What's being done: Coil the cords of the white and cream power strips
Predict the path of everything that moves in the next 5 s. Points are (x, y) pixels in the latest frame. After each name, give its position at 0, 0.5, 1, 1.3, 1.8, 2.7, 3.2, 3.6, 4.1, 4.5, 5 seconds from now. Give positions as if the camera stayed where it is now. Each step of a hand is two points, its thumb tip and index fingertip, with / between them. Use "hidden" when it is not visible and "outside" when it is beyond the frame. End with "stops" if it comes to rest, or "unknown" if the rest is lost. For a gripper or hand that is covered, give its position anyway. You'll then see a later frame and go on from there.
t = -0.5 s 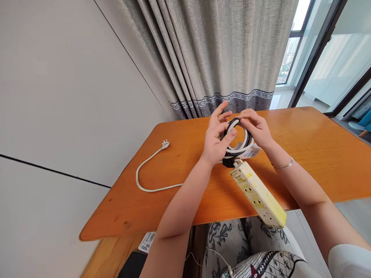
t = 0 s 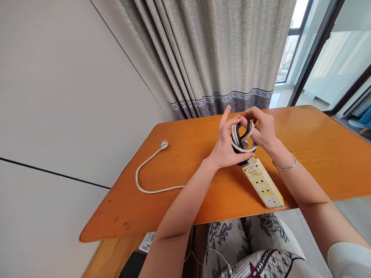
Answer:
cream power strip with black cord: (263, 184) (266, 178) (264, 179) (262, 180) (272, 186) (234, 147) (254, 142) (281, 130) (241, 162) (231, 171) (235, 169)
white power strip with white cord: (245, 144) hidden hidden hidden hidden hidden (242, 116) (271, 106) (228, 153) (218, 149) (225, 159)
left hand: (255, 158)/(243, 121) (250, 171)/(249, 118) (241, 154)/(243, 130) (243, 153)/(245, 127) (251, 165)/(247, 129) (220, 124)/(214, 104) (232, 150)/(232, 122) (213, 146)/(210, 146) (195, 113)/(192, 114) (196, 105)/(212, 111) (196, 109)/(210, 112)
right hand: (238, 118)/(241, 120) (239, 115)/(243, 115) (245, 110)/(246, 117) (253, 108)/(241, 111) (259, 105)/(243, 111) (223, 142)/(220, 119) (263, 100)/(262, 93) (314, 79)/(302, 89) (240, 137)/(227, 119) (218, 169)/(216, 127) (224, 148)/(222, 128)

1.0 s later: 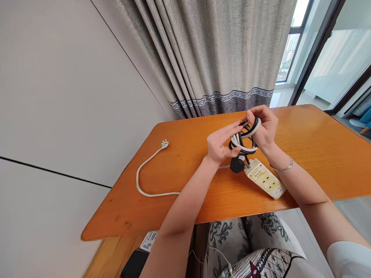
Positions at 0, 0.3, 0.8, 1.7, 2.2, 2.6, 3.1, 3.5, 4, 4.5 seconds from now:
cream power strip with black cord: (265, 179) (263, 180) (273, 186) (235, 146) (255, 141) (282, 129) (242, 162) (232, 171) (235, 168) (245, 144)
white power strip with white cord: hidden hidden hidden hidden (243, 116) (272, 105) (229, 152) (218, 149) (226, 159) (240, 134)
left hand: (242, 154)/(244, 130) (244, 153)/(246, 126) (252, 164)/(248, 129) (221, 123)/(214, 104) (233, 150)/(233, 121) (214, 145)/(210, 145) (196, 113)/(192, 114) (197, 104)/(213, 111) (196, 109)/(210, 112) (249, 150)/(237, 119)
right hand: (245, 110)/(247, 116) (254, 107)/(242, 111) (260, 104)/(244, 111) (224, 142)/(220, 118) (264, 100)/(263, 92) (315, 78)/(303, 88) (241, 136)/(228, 119) (218, 169)/(217, 126) (225, 148)/(223, 127) (259, 107)/(259, 109)

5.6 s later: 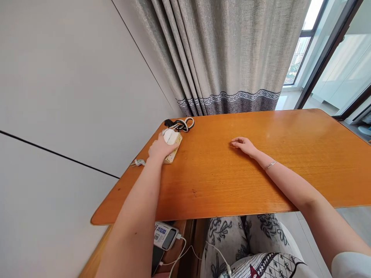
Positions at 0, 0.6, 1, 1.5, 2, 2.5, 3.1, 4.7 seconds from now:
cream power strip with black cord: (173, 151) (171, 152) (159, 157) (170, 152) stops
white power strip with white cord: (170, 137) (171, 138) (161, 148) (166, 142) (166, 142) (166, 142) (166, 142) (177, 138)
left hand: (180, 145)/(162, 133) (180, 143)/(157, 131) (188, 135)/(178, 124) (230, 147)/(230, 141) (228, 148)/(230, 143) (228, 148)/(230, 144) (228, 149)/(230, 144) (202, 123)/(199, 122)
right hand: (231, 144)/(231, 142) (231, 145)/(230, 144) (231, 145)/(230, 144) (232, 142)/(231, 140) (231, 147)/(229, 146) (231, 148)/(228, 148) stops

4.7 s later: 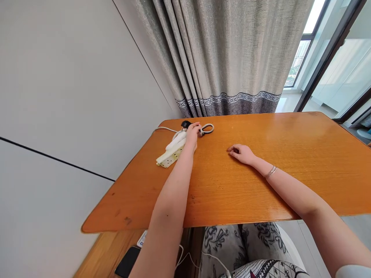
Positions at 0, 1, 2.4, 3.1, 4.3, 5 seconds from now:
cream power strip with black cord: (171, 156) (201, 151) (199, 155) (200, 156) (210, 158) (208, 148)
white power strip with white cord: (176, 141) (209, 141) (209, 144) (210, 145) (221, 147) (214, 150)
left hand: (202, 125)/(199, 124) (232, 130)/(233, 125) (239, 141)/(230, 131) (239, 140)/(233, 135) (250, 160)/(255, 155) (238, 145)/(239, 135)
right hand: (230, 154)/(227, 152) (240, 131)/(241, 122) (239, 136)/(238, 124) (246, 135)/(244, 125) (252, 129)/(255, 120) (255, 121)/(260, 110)

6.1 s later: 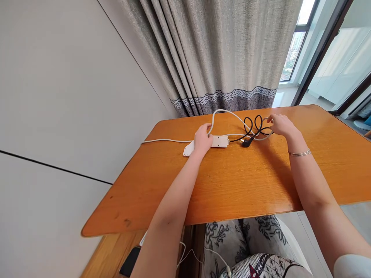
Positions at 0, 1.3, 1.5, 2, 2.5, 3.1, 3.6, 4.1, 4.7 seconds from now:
cream power strip with black cord: (217, 141) (245, 161) (229, 162) (224, 159) (218, 155) (213, 160) (218, 161) (215, 150) (218, 150)
white power strip with white cord: (190, 148) (198, 149) stops
left hand: (208, 135)/(212, 126) (245, 127)/(246, 126) (253, 136)/(252, 129) (194, 106)/(198, 135) (119, 123)/(153, 135) (142, 117)/(168, 125) (167, 102)/(181, 120) (178, 107)/(187, 116) (190, 100)/(195, 116)
right hand: (272, 128)/(267, 124) (243, 124)/(237, 125) (253, 113)/(246, 113) (276, 101)/(275, 101) (266, 110)/(272, 114) (269, 95)/(258, 112) (309, 89)/(293, 78) (293, 97)/(283, 87) (258, 119)/(260, 114)

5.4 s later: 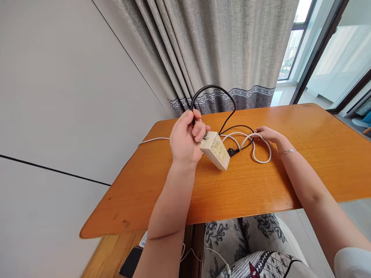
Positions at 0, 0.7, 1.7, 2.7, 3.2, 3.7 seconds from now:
cream power strip with black cord: (215, 151) (212, 149) (200, 136) (213, 171) (194, 141) (179, 145)
left hand: (191, 101)/(195, 119) (186, 100)/(192, 119) (133, 108)/(152, 120) (199, 113)/(197, 139) (114, 109)/(115, 118) (120, 81)/(144, 99)
right hand: (248, 138)/(256, 137) (260, 106)/(259, 107) (293, 102)/(298, 107) (260, 109)/(247, 105) (280, 104)/(280, 106) (311, 105)/(311, 99)

